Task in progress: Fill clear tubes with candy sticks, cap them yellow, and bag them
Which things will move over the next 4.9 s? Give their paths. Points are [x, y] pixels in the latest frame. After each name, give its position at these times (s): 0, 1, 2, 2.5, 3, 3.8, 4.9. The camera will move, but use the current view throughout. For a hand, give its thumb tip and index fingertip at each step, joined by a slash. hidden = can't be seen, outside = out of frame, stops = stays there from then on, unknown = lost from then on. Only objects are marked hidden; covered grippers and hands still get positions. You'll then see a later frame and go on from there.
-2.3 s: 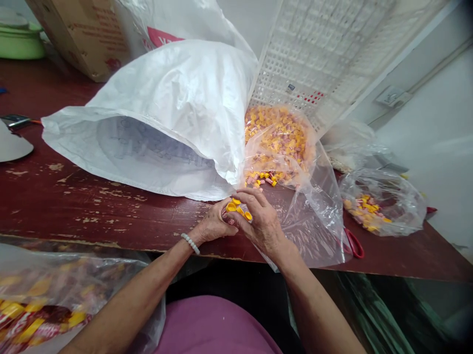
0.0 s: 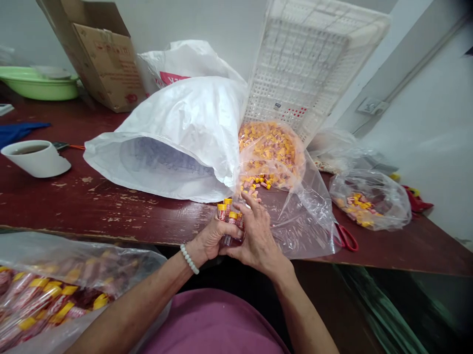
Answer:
bunch of clear tubes with yellow caps: [230, 220] [205, 244] [70, 296] [70, 294] hidden hidden hidden
left hand: [242, 235]/[245, 222] [219, 270]/[208, 251] [65, 316]/[65, 291] [61, 293]/[69, 272] [186, 170]/[186, 162] [213, 175]/[213, 166] [202, 211]/[210, 207]
right hand: [225, 246]/[234, 206] [214, 260]/[212, 233] [206, 253]/[202, 237] [216, 246]/[211, 233] [219, 241]/[212, 231] [217, 233]/[215, 226] [207, 194]/[212, 191]

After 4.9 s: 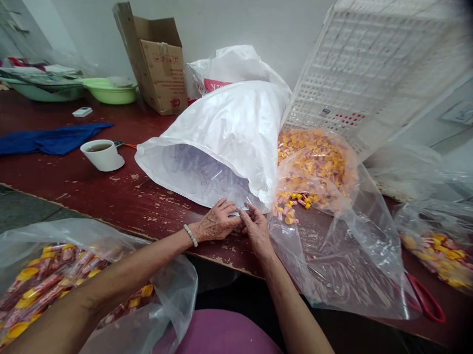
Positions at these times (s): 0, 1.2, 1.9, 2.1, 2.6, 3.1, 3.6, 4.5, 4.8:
bunch of clear tubes: [236, 213] [235, 195] [234, 213] [233, 218] [222, 216] [228, 219] [236, 220] [251, 227] [250, 226]
yellow cap with candy stick: hidden hidden hidden hidden hidden hidden hidden [270, 229] [260, 229]
left hand: [233, 225]/[242, 221] [235, 203]/[242, 196] [245, 222]/[239, 208] [240, 227]/[241, 211] [231, 226]/[232, 213] [237, 231]/[234, 214] [248, 234]/[243, 220] [263, 242]/[257, 226] [260, 241]/[256, 225]
right hand: [242, 209]/[246, 204] [250, 237]/[248, 228] [235, 219]/[238, 206] [250, 204]/[248, 197] [250, 202]/[250, 191] [241, 228]/[233, 216] [307, 222]/[299, 216] [265, 231]/[267, 221] [275, 239]/[262, 228]

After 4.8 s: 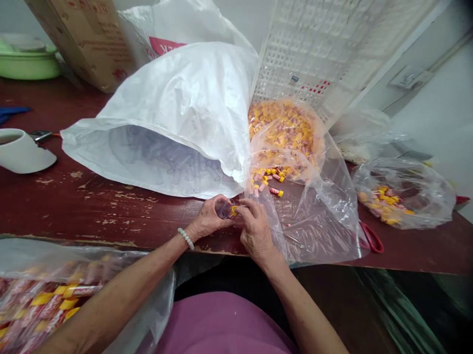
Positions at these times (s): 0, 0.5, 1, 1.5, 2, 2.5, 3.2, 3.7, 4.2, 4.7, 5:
yellow cap with candy stick: [277, 193] [275, 194] [232, 203] [230, 203] [232, 203] [231, 202] [231, 203] [231, 203] [232, 202] hidden hidden
yellow cap with candy stick: hidden hidden hidden hidden [265, 180] [253, 197] [237, 207] [228, 212] [230, 212] hidden hidden
right hand: [250, 217]/[236, 209] [277, 193]/[274, 190] [234, 204]/[227, 194] [258, 199]/[244, 189] [260, 184]/[264, 185] [262, 200]/[259, 194] [208, 183]/[212, 168] [268, 177]/[264, 175] [276, 183]/[275, 180] [225, 193]/[222, 187] [224, 192]/[225, 186]

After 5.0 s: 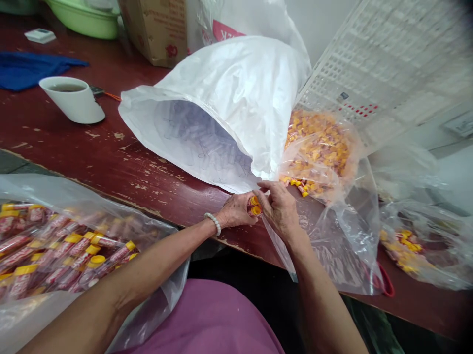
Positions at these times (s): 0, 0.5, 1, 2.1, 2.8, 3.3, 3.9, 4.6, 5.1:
bunch of clear tubes: [253, 206] [251, 208] [252, 205] [249, 253] outside outside outside hidden hidden
left hand: [256, 217]/[254, 206] [255, 218]/[254, 209] [259, 218]/[260, 207] [263, 269]/[264, 251] [55, 255]/[23, 262] unknown
right hand: [258, 190]/[259, 184] [254, 173]/[257, 163] [248, 217]/[257, 190] [233, 261]/[253, 223] [174, 264]/[187, 249] [122, 251]/[125, 260] [148, 228]/[143, 248] [235, 175]/[227, 173] [220, 180]/[219, 175]

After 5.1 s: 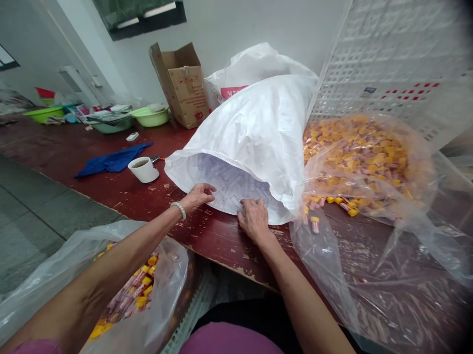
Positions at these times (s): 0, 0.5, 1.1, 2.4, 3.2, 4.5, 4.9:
bunch of clear tubes: [212, 195] [229, 218] [214, 239] [250, 232] [276, 256] [257, 252] [256, 252]
yellow cap with candy stick: hidden hidden hidden hidden [321, 243] [265, 239] [263, 238]
left hand: [215, 199]/[217, 192] [224, 218]/[226, 210] [221, 241]/[231, 238] [270, 256]/[260, 231] [302, 288]/[288, 261] [275, 258]/[262, 240] [275, 255]/[260, 237]
right hand: [241, 211]/[240, 205] [237, 228]/[231, 218] [243, 206]/[241, 202] [343, 213]/[336, 207] [329, 243]/[328, 238] [303, 204]/[302, 202] [302, 203]/[305, 196]

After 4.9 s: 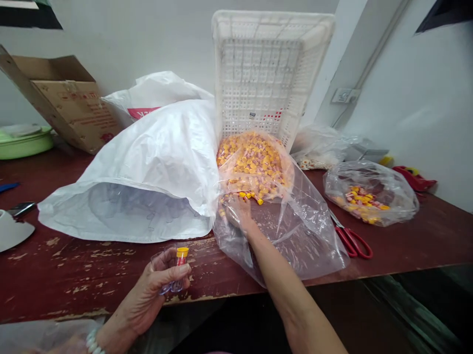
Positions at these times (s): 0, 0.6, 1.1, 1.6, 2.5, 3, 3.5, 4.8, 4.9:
bunch of clear tubes: [174, 272] [197, 274] [215, 273] [216, 277] [221, 276] [210, 273] [215, 276] [210, 285] [208, 285]
yellow cap with candy stick: [182, 255] [205, 256] [225, 271] [223, 281] [227, 274] [220, 267] [226, 274] hidden hidden
yellow cap with candy stick: hidden hidden [224, 260] [217, 263] [216, 265] [209, 258] [218, 265] hidden hidden
left hand: [191, 266]/[182, 255] [217, 270]/[205, 256] [232, 286]/[225, 270] [237, 295]/[229, 280] [224, 298]/[228, 275] [226, 284]/[218, 271] [233, 291]/[228, 275] [224, 297]/[225, 286] [223, 298]/[225, 286]
right hand: [225, 207]/[226, 200] [269, 207]/[266, 202] [224, 249]/[221, 239] [220, 261]/[217, 243] [213, 297]/[211, 271] [256, 230]/[253, 228] [236, 270]/[217, 255] [205, 307]/[199, 265] [202, 307]/[204, 256]

